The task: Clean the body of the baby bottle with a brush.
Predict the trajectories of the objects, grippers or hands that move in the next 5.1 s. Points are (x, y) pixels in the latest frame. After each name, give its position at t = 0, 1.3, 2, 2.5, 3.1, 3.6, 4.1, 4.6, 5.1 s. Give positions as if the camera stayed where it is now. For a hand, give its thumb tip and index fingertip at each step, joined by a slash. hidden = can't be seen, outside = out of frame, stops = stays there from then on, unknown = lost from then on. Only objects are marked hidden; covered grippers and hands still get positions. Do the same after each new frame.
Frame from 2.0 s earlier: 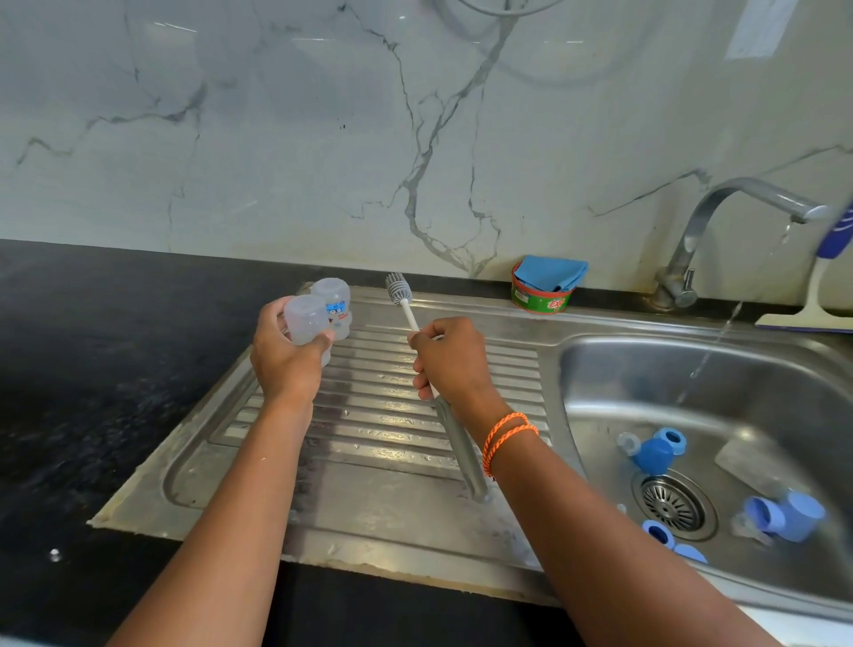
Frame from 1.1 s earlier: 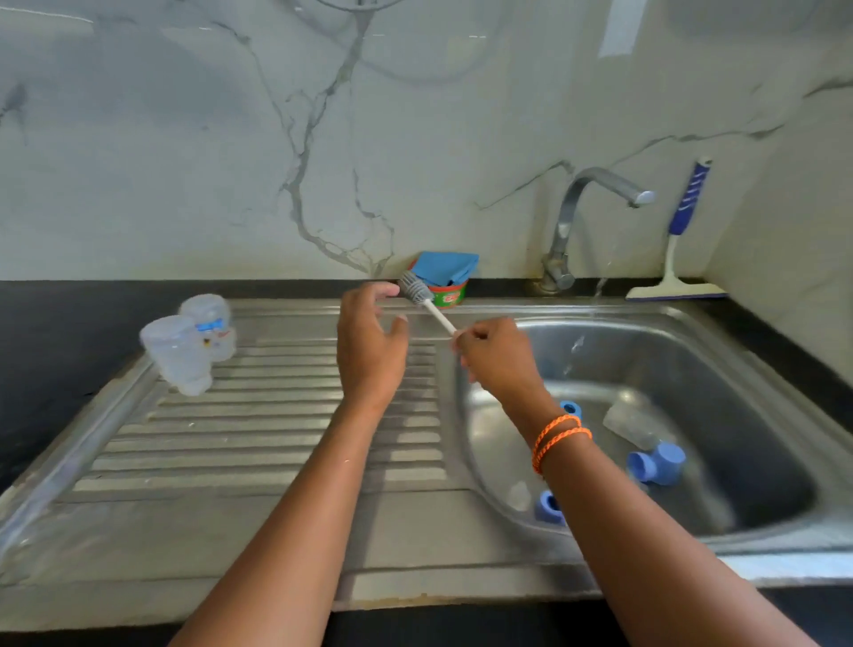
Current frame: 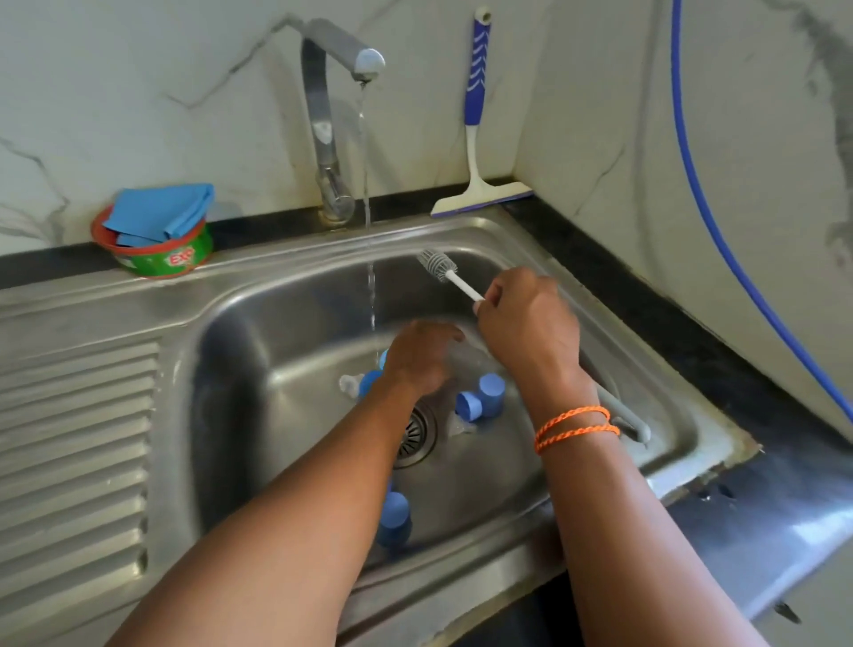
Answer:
white and grey bottle brush: (475, 295) (426, 268) (427, 279) (441, 271) (438, 255) (451, 258) (444, 287) (416, 278) (407, 266)
small clear baby bottle: hidden (356, 257) (339, 254) (355, 251) (376, 249) (371, 253) (359, 258) (361, 259) (368, 260)
left hand: (448, 370)/(464, 346) (344, 247)/(367, 257) (318, 244)/(354, 260) (334, 243)/(367, 259) (351, 241)/(379, 257) (366, 243)/(363, 249) (342, 245)/(361, 253) (334, 263)/(362, 265) (326, 248)/(384, 262)
right hand: (483, 299)/(496, 298) (441, 278)/(425, 252) (446, 285)/(429, 256) (459, 278)/(441, 249) (452, 268)/(441, 236) (467, 269)/(452, 244) (465, 293)/(442, 274) (433, 282)/(413, 264) (424, 275)/(402, 255)

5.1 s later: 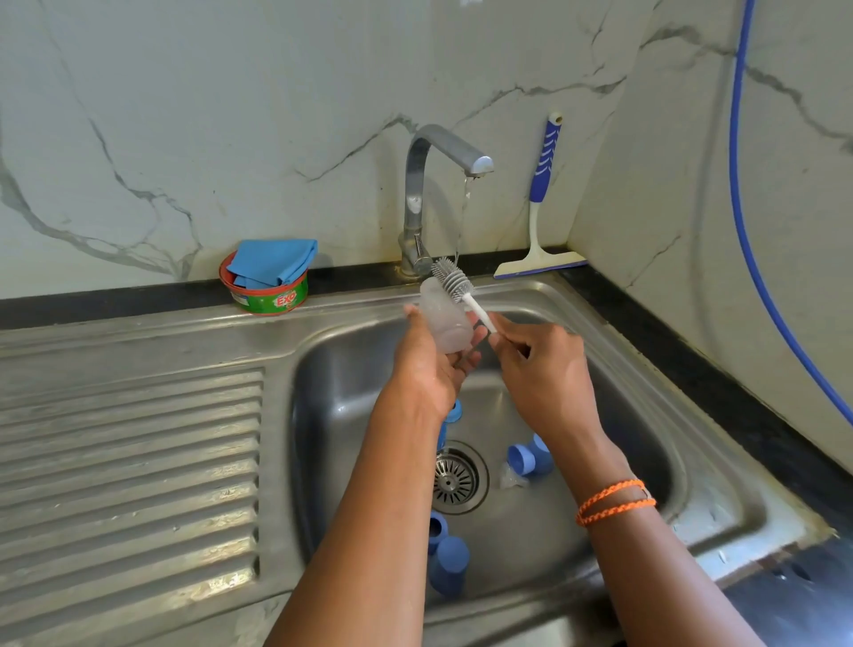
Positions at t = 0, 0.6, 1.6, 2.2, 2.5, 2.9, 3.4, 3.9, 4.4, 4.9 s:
white and grey bottle brush: (488, 324) (496, 350) (473, 322) (470, 318) (500, 347) (487, 329) (488, 314) (477, 339) (478, 331) (497, 346)
small clear baby bottle: (445, 315) (413, 315) (446, 317) (447, 320) (426, 312) (438, 309) (472, 325) (429, 307) (435, 313) (435, 313)
left hand: (414, 303)/(460, 317) (409, 304)/(418, 316) (428, 308)/(441, 309) (420, 285)/(463, 305) (428, 276)/(436, 303) (435, 291)/(444, 308) (467, 282)/(483, 312) (411, 296)/(434, 305) (406, 309)/(423, 309) (437, 284)/(441, 310)
right hand: (502, 333)/(484, 314) (510, 352)/(493, 348) (489, 336)/(474, 347) (482, 330)/(475, 356) (513, 349)/(498, 337) (499, 335)/(489, 341) (501, 326)/(487, 316) (489, 344)/(473, 336) (493, 337)/(476, 323) (513, 348)/(498, 338)

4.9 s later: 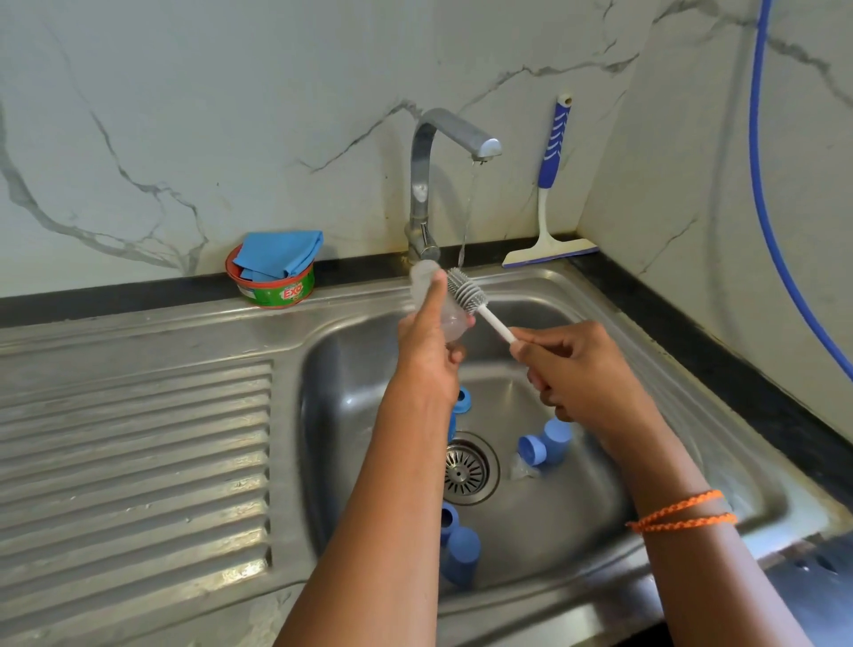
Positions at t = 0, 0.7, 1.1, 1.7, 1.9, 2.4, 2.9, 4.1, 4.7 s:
white and grey bottle brush: (507, 335) (501, 319) (494, 308) (492, 331) (497, 332) (503, 327) (504, 323) (492, 332) (496, 318)
small clear baby bottle: (443, 303) (435, 299) (471, 310) (424, 296) (437, 293) (468, 308) (464, 298) (431, 300) (447, 307)
left hand: (444, 273)/(449, 300) (424, 291)/(435, 300) (483, 314)/(468, 283) (422, 285)/(414, 279) (435, 289)/(426, 270) (453, 286)/(454, 300) (462, 296)/(457, 276) (435, 300)/(437, 280) (436, 294)/(434, 280)
right hand: (523, 337)/(508, 327) (515, 327)/(504, 311) (510, 320)/(502, 298) (508, 336)/(495, 339) (509, 336)/(498, 332) (514, 330)/(501, 326) (512, 330)/(500, 329) (506, 337)/(492, 337) (509, 325)/(498, 316)

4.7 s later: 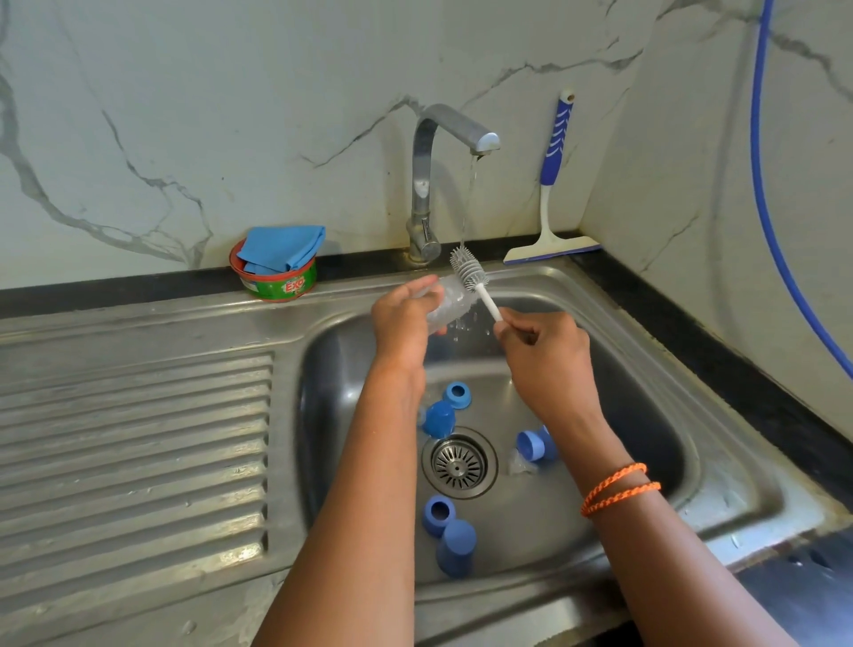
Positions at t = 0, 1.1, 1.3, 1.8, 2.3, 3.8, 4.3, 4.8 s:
white and grey bottle brush: (494, 312) (527, 304) (534, 289) (536, 307) (519, 319) (508, 333) (492, 354) (508, 322)
small clear baby bottle: (446, 302) (433, 285) (436, 283) (434, 296) (419, 291) (400, 300) (407, 273) (421, 291)
left hand: (436, 288)/(434, 275) (425, 283)/(412, 275) (426, 283)/(415, 276) (416, 287)/(415, 294) (399, 279)/(403, 292) (390, 267)/(378, 288) (385, 262)/(404, 258) (417, 272)/(409, 291)
right hand: (507, 319)/(497, 311) (544, 311)/(521, 303) (551, 292)/(537, 277) (552, 312)/(544, 307) (536, 325)/(530, 335) (502, 333)/(512, 337) (488, 335)/(463, 358) (509, 319)/(517, 338)

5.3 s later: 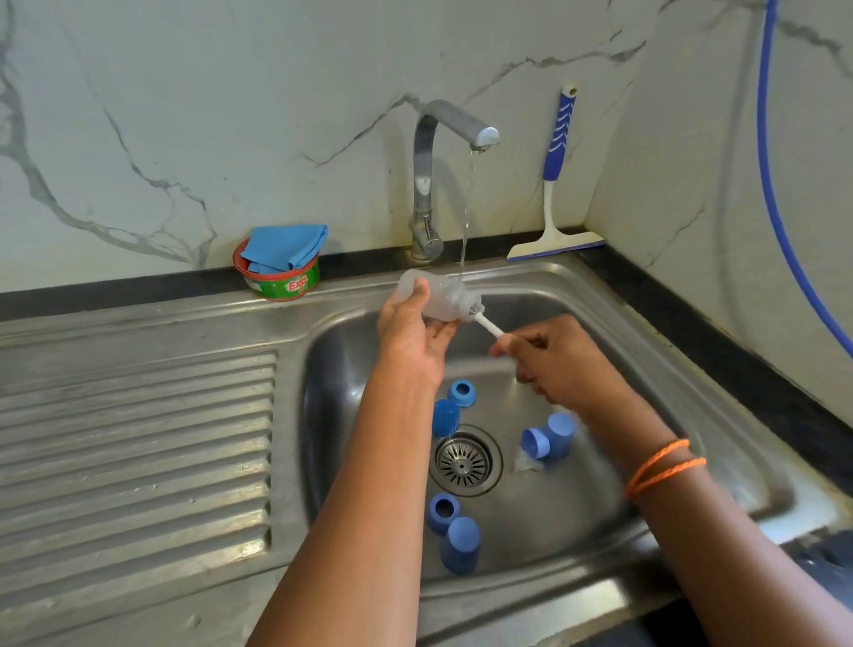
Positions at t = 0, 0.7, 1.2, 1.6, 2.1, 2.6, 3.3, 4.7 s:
white and grey bottle brush: (496, 331) (531, 344) (505, 314) (542, 294) (541, 295) (541, 296) (495, 322) (493, 333)
small clear baby bottle: (439, 296) (469, 291) (428, 299) (430, 307) (432, 310) (438, 315) (413, 295) (417, 297)
left hand: (430, 283)/(421, 291) (459, 287)/(456, 288) (423, 274)/(413, 294) (426, 284)/(422, 308) (424, 292)/(422, 312) (430, 298)/(432, 316) (406, 281)/(397, 295) (410, 287)/(403, 286)
right hand: (504, 339)/(498, 364) (526, 328)/(503, 348) (523, 310)/(514, 311) (552, 292)/(559, 297) (546, 287)/(555, 297) (547, 284)/(556, 291) (507, 319)/(517, 339) (500, 332)/(505, 344)

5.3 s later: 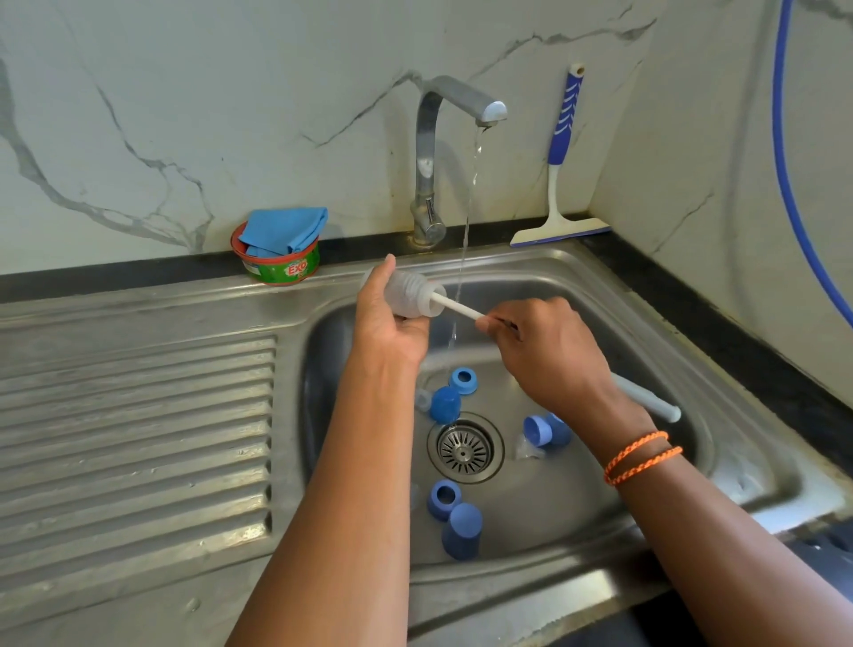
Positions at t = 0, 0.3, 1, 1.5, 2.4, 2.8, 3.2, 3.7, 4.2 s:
white and grey bottle brush: (476, 316) (473, 325) (486, 314) (478, 307) (486, 312) (472, 316) (541, 267) (471, 305) (468, 327)
small clear baby bottle: (407, 292) (405, 294) (418, 281) (409, 277) (427, 278) (420, 290) (521, 221) (422, 252) (425, 287)
left hand: (407, 257)/(404, 268) (403, 258)/(400, 272) (399, 259)/(402, 268) (390, 244)/(397, 266) (402, 260)/(404, 266) (408, 251)/(412, 269) (410, 288)/(412, 277) (422, 256)/(393, 247) (400, 236)/(414, 262)
right hand: (484, 316)/(498, 343) (477, 322)/(494, 345) (494, 313)/(512, 338) (482, 310)/(498, 336) (492, 311)/(507, 340) (475, 318)/(495, 349) (550, 291)/(540, 311) (476, 311)/(491, 337) (474, 328)/(492, 356)

